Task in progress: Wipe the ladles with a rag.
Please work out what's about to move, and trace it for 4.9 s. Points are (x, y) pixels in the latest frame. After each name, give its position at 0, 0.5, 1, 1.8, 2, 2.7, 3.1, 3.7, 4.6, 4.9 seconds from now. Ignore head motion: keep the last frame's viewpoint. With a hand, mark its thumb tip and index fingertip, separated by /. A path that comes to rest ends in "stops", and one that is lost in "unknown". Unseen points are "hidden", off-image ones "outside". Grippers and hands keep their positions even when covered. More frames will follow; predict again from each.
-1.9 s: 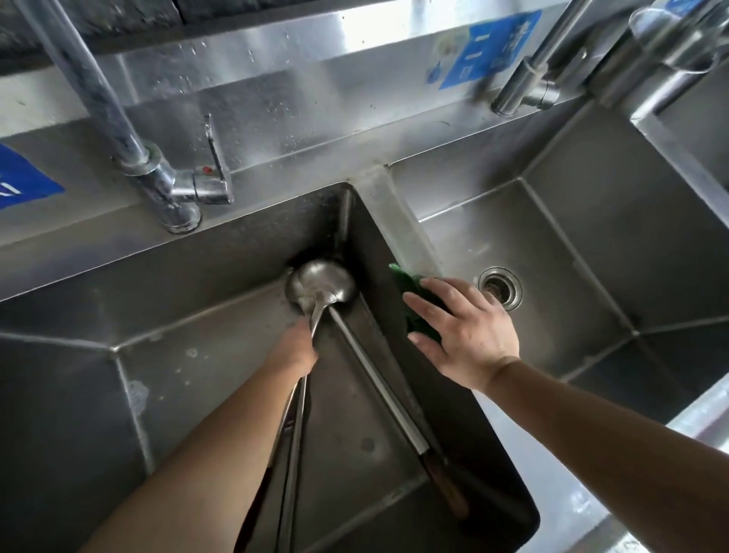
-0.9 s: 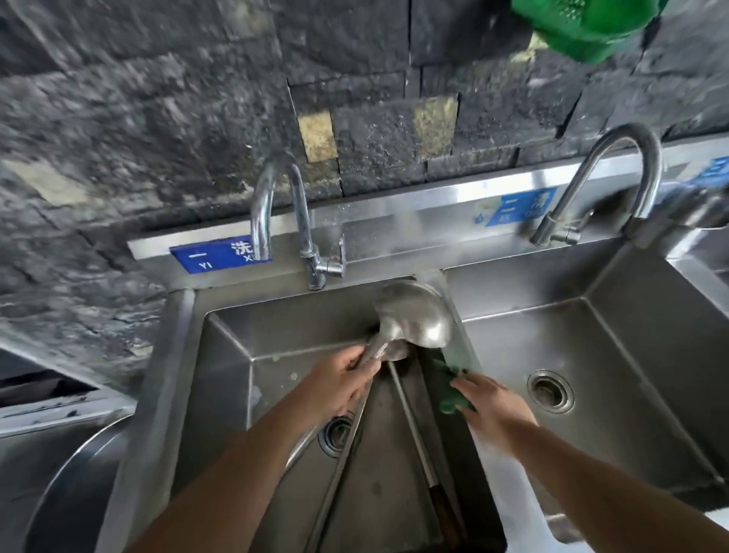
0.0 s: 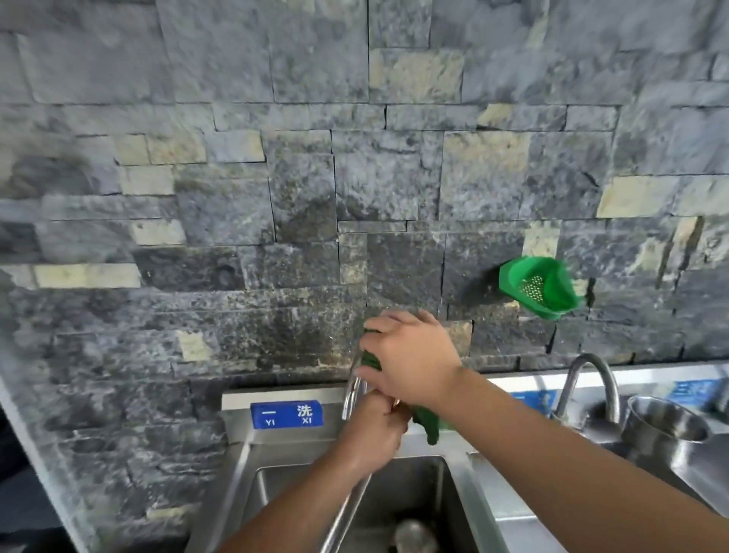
steel ladle with dark wooden handle: (358, 490) (357, 476) (348, 474) (360, 487) (367, 489) (331, 531) (337, 531) outside outside outside
green rag: (408, 393) (429, 393) (428, 421) (434, 370) (403, 342) (414, 436) (426, 457) outside outside outside
left hand: (402, 408)/(410, 416) (397, 383)/(384, 405) (399, 394)/(399, 409) (376, 390)/(390, 405) (387, 390)/(397, 409) (383, 465)/(385, 481) (392, 472)/(389, 482) (444, 524)/(450, 528) outside outside
right hand: (353, 371)/(362, 352) (431, 308)/(414, 308) (375, 339)/(383, 311) (422, 321)/(460, 289) (375, 362)/(390, 312) (434, 446)/(414, 434) (449, 474)/(438, 468) outside outside outside

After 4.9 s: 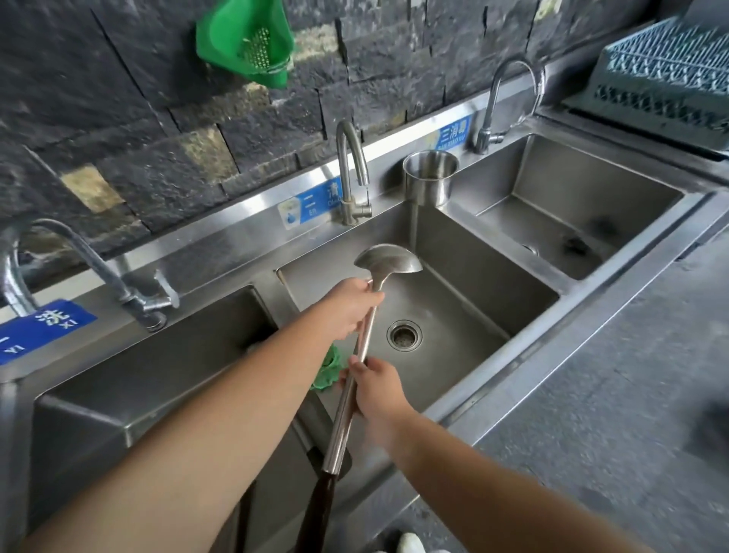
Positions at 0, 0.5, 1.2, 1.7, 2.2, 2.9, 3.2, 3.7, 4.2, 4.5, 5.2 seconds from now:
steel ladle with dark wooden handle: (351, 388) (389, 373) (397, 377) (381, 363) stops
all-steel ladle: (246, 507) (246, 507) (246, 507) (246, 507) (246, 507) (219, 416) (209, 413) (139, 412) outside hidden hidden
green rag: (328, 367) (328, 367) (328, 367) (328, 367) (328, 367) (328, 367) (328, 367) (328, 367) (303, 323) (159, 207) (129, 189)
left hand: (385, 295)/(381, 295) (396, 411)/(391, 408) (405, 421)/(397, 418) (349, 394)/(350, 389) (246, 426)/(247, 420) (253, 404)/(247, 405) (245, 395)/(247, 399) (203, 392)/(206, 399) (149, 385)/(160, 398) (90, 295)/(82, 311) outside/(9, 304)
right hand: (354, 360)/(347, 368) (386, 341)/(387, 346) (390, 380)/(396, 363) (352, 357)/(363, 343) (282, 382)/(280, 341) (284, 360)/(285, 333) (284, 356)/(286, 332) (280, 357)/(281, 332) (253, 322)/(254, 289) (27, 247)/(32, 183) outside

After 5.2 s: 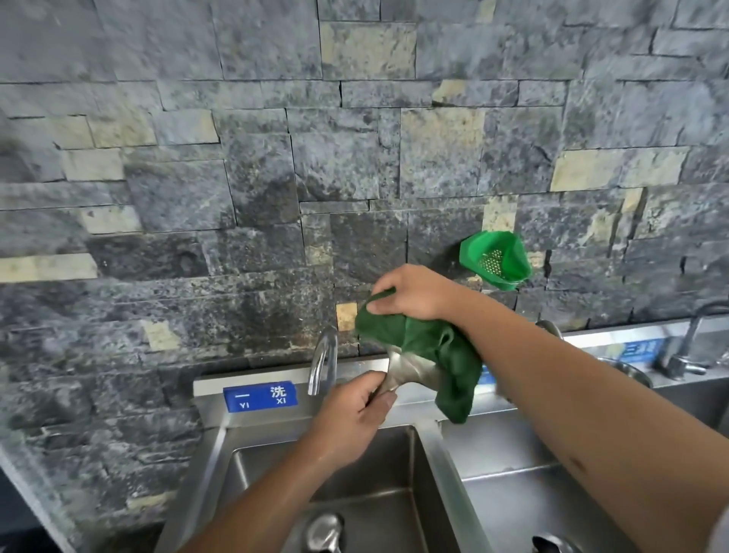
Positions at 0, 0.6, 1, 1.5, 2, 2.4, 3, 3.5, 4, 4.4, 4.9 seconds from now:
all-steel ladle: (362, 416) (356, 447) (351, 463) (371, 411) (397, 433) (381, 418) (361, 467) (347, 482) (346, 527) outside outside
green rag: (431, 344) (413, 375) (416, 381) (461, 352) (454, 398) (530, 366) (406, 356) (428, 404) (462, 518) (465, 536) (461, 541)
left hand: (395, 391)/(389, 402) (387, 375)/(389, 391) (389, 382)/(387, 401) (410, 397)/(385, 412) (430, 420)/(419, 431) (408, 404)/(403, 430) (408, 408)/(396, 412) (398, 419)/(392, 424) (386, 466)/(376, 481) (416, 498)/(426, 499) (550, 496)/(568, 487)
right hand: (365, 308)/(368, 304) (390, 364)/(426, 294) (423, 319)/(422, 295) (429, 289)/(416, 274) (456, 362)/(457, 328) (553, 322)/(558, 302) (391, 364)/(374, 320) (440, 411)/(419, 389) outside/(455, 495) outside/(444, 510) (512, 546)/(507, 551)

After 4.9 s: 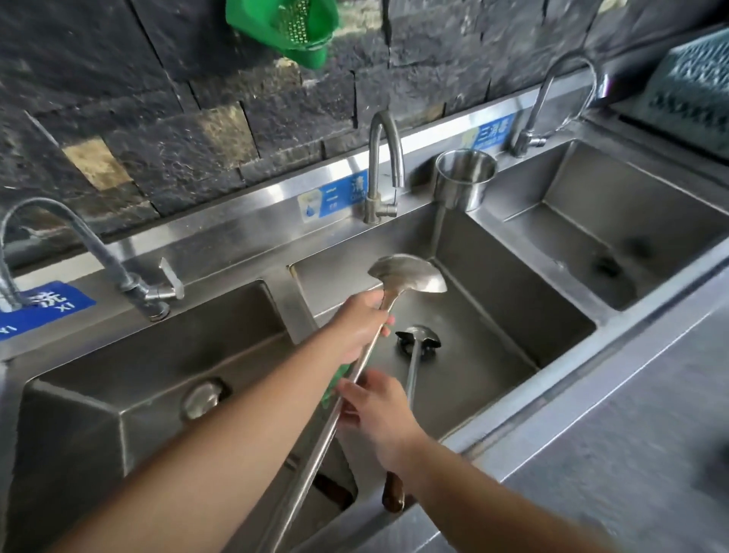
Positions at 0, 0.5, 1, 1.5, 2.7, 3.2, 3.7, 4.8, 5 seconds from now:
all-steel ladle: (347, 390) (412, 386) (417, 407) (416, 409) (402, 374) stops
steel ladle with brown wooden handle: (285, 458) (285, 458) (285, 458) (285, 458) (285, 458) (276, 446) (253, 429) (118, 463) (101, 471)
green rag: (336, 382) (336, 382) (336, 382) (336, 382) (336, 382) (336, 382) (336, 382) (124, 274) (72, 261)
left hand: (383, 320)/(401, 305) (415, 410)/(419, 404) (428, 411)/(425, 414) (428, 435)/(414, 421) (246, 436)/(244, 445) (249, 404)/(246, 414) (228, 384)/(228, 389) (128, 384)/(124, 384) (125, 361)/(120, 370)
right hand: (339, 386)/(335, 391) (413, 359)/(414, 356) (416, 370)/(419, 377) (404, 395)/(426, 376) (288, 383)/(294, 351) (297, 382)/(300, 351) (293, 381)/(297, 348) (29, 344)/(68, 259) outside/(25, 223)

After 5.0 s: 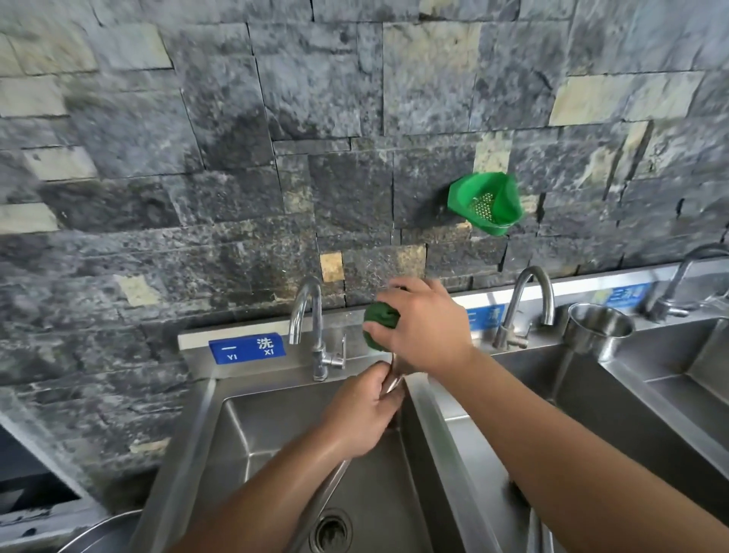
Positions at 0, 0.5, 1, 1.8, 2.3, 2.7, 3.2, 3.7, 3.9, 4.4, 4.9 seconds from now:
steel ladle with brown wooden handle: (345, 462) (328, 453) (320, 433) (328, 434) (307, 446) (315, 435) (318, 437) (331, 442) (319, 453) (324, 498) (338, 541)
green rag: (384, 324) (393, 330) (415, 323) (398, 280) (375, 365) (377, 332) (377, 301) (401, 342) (401, 322) (447, 342) (436, 452)
left hand: (402, 387)/(395, 392) (365, 377)/(357, 387) (357, 404)/(347, 401) (365, 348)/(372, 363) (348, 380)/(345, 395) (362, 372)/(363, 382) (360, 378)/(354, 392) (368, 374)/(364, 387) (356, 392)/(353, 412) (358, 444)/(356, 460) (366, 477)/(366, 493)
right hand: (365, 323)/(375, 300) (378, 331)/(387, 313) (404, 296)/(401, 297) (345, 301)/(348, 258) (381, 401)/(357, 349) (387, 369)/(361, 315) (380, 315)/(382, 264) (366, 344)/(360, 350) (390, 344)/(403, 314) (431, 330)/(457, 315) (416, 475)/(428, 431)

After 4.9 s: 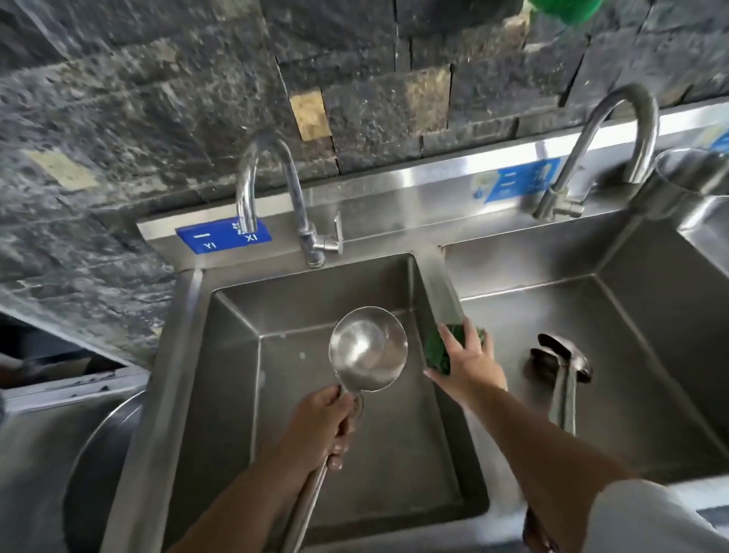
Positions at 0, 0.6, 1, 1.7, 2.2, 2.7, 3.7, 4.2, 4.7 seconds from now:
steel ladle with dark wooden handle: (556, 416) (556, 416) (556, 416) (556, 416) (556, 416) (580, 418) (559, 442) (549, 435) (567, 423)
all-steel ladle: (568, 416) (568, 416) (568, 416) (568, 416) (568, 416) (568, 416) (615, 461) (599, 450) (609, 439)
steel ladle with brown wooden handle: (327, 450) (390, 421) (461, 407) (559, 436) (591, 431) (587, 438) (593, 451) (572, 443) (589, 432)
green rag: (449, 347) (466, 344) stops
left hand: (355, 392)/(353, 413) (421, 369)/(415, 384) (492, 345)/(495, 344) (572, 452)/(574, 456) (610, 464)/(610, 448) (636, 467)/(636, 455) (596, 413)/(596, 444) (581, 408)/(599, 423) (606, 393)/(612, 411)
right hand: (424, 372)/(441, 325) (444, 369)/(459, 318) (484, 425)/(484, 438) (535, 388)/(541, 398) (574, 396)/(578, 396) (581, 404)/(581, 405) (580, 430)/(598, 417) (575, 424)/(563, 428) (584, 402)/(570, 401)

